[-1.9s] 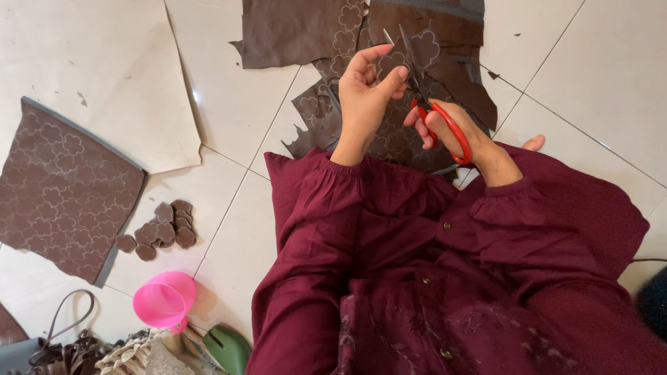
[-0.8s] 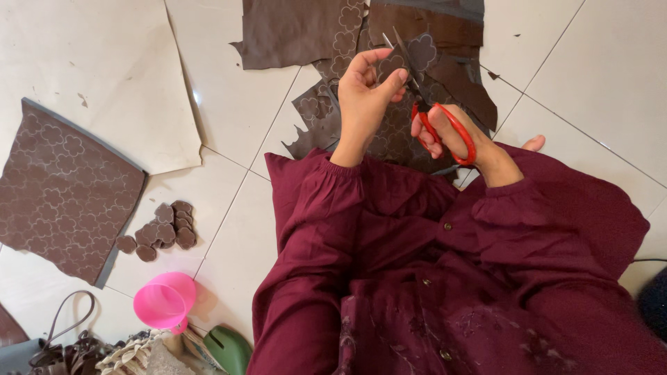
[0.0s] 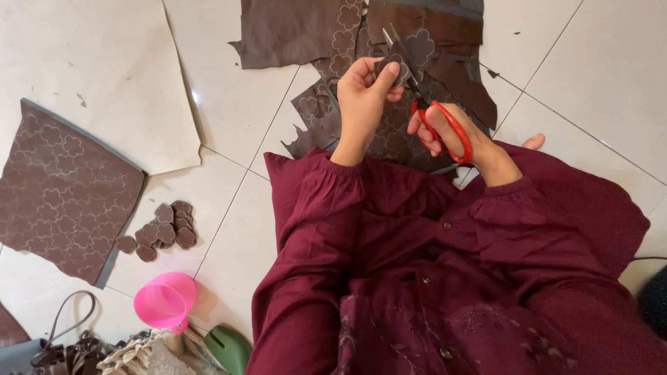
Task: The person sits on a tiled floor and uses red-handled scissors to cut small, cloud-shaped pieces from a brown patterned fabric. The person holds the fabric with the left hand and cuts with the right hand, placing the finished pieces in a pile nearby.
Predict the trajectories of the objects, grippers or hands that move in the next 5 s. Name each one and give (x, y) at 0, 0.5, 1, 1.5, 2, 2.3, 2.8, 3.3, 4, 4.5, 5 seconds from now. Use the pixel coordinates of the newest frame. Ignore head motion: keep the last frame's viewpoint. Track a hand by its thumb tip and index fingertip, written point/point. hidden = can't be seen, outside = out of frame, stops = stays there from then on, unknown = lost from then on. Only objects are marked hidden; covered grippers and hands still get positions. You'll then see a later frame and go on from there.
red-handled scissors: (421, 99) (420, 100) (420, 99) (420, 99) (422, 98) (431, 88) (426, 98) stops
left hand: (395, 62)/(394, 61) (394, 63)/(394, 62) (393, 62)/(392, 61) (393, 62)/(392, 60) (397, 66)/(395, 63) (394, 66)/(394, 64) (405, 72)/(402, 68) (411, 76)/(408, 73) (404, 78)/(402, 74) (400, 73)/(397, 73) (402, 69)/(398, 71)
right hand: (432, 101)/(409, 132) (435, 97)/(416, 138) (432, 95)/(417, 139) (430, 98)/(421, 140) (437, 93)/(416, 138) (436, 94)/(413, 124) (419, 116)/(408, 109) (415, 104)/(404, 110) (436, 112)/(428, 126) (433, 111)/(434, 128) (437, 115)/(431, 130)

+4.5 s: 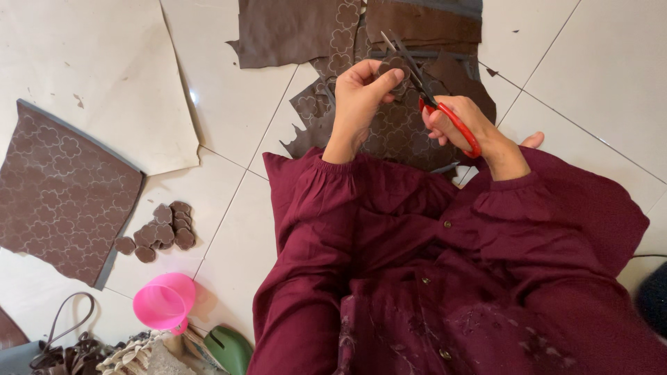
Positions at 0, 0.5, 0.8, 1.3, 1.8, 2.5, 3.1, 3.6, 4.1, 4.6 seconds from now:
red-handled scissors: (427, 97) (427, 97) (425, 95) (434, 90) (428, 96) (430, 100) (438, 82) (463, 67) (454, 66) (427, 88)
small brown cloud-shaped fabric piece: (393, 72) (391, 69) (395, 71) (390, 73) (395, 74) (391, 76) (393, 74) (418, 87) (413, 87) (398, 67)
left hand: (398, 71)/(395, 71) (399, 67)/(395, 69) (402, 69)/(398, 71) (399, 70)/(397, 67) (404, 70)/(402, 71) (399, 77)/(394, 83) (396, 71)/(397, 70) (410, 89)/(422, 74) (413, 90)/(410, 85) (401, 65)/(396, 62)
right hand: (431, 109)/(433, 127) (435, 114)/(429, 128) (433, 109)/(419, 125) (423, 96)/(417, 116) (427, 117)/(422, 122) (446, 117)/(443, 132) (429, 86)/(422, 114) (427, 83)/(428, 83) (427, 87)/(429, 85) (412, 100)/(402, 104)

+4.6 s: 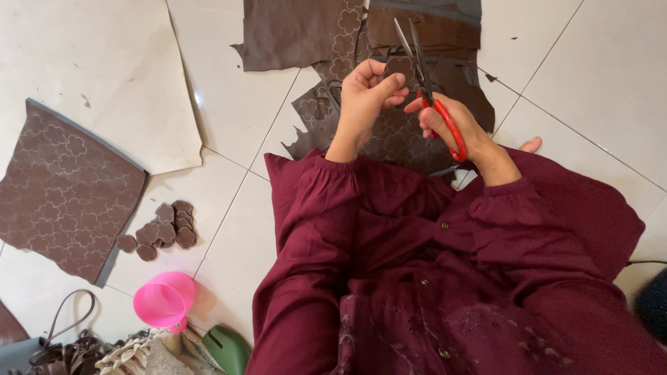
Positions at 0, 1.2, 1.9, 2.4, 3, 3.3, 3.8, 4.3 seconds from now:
red-handled scissors: (427, 93) (427, 98) (425, 98) (425, 101) (429, 101) (431, 101) (440, 84) (446, 76)
small brown cloud-shaped fabric piece: (399, 72) (399, 73) (396, 73) (396, 74) (394, 76) (390, 77) (410, 90) (404, 77)
left hand: (402, 70)/(397, 67) (401, 72)/(396, 70) (402, 73)/(399, 74) (403, 72)/(400, 75) (404, 74)/(398, 76) (397, 73)/(392, 76) (412, 84)/(409, 74) (395, 69)/(399, 57)
right hand: (413, 104)/(403, 108) (422, 112)/(410, 117) (431, 109)/(413, 125) (424, 102)/(409, 128) (443, 108)/(429, 135) (434, 111)/(436, 135) (418, 108)/(424, 98) (432, 76)/(413, 89)

